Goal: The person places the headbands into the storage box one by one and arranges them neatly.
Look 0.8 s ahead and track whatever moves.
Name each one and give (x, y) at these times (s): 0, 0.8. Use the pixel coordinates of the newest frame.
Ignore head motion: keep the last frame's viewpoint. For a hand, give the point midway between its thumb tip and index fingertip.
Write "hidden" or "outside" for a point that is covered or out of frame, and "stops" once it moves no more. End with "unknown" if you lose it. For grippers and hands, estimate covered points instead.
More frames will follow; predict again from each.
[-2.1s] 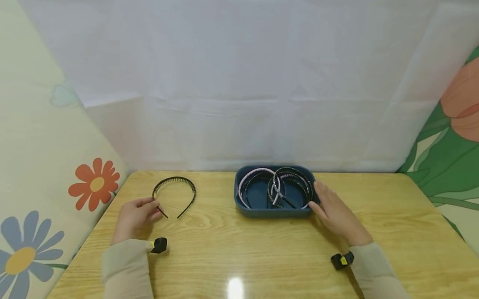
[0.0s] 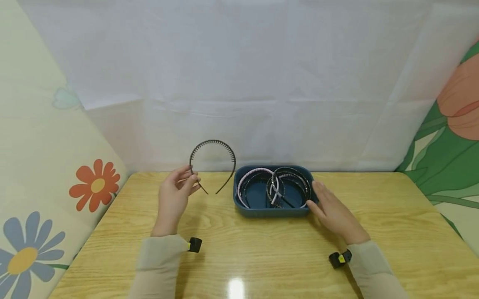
black toothed headband: (213, 165) (234, 169)
left hand: (181, 170) (200, 174)

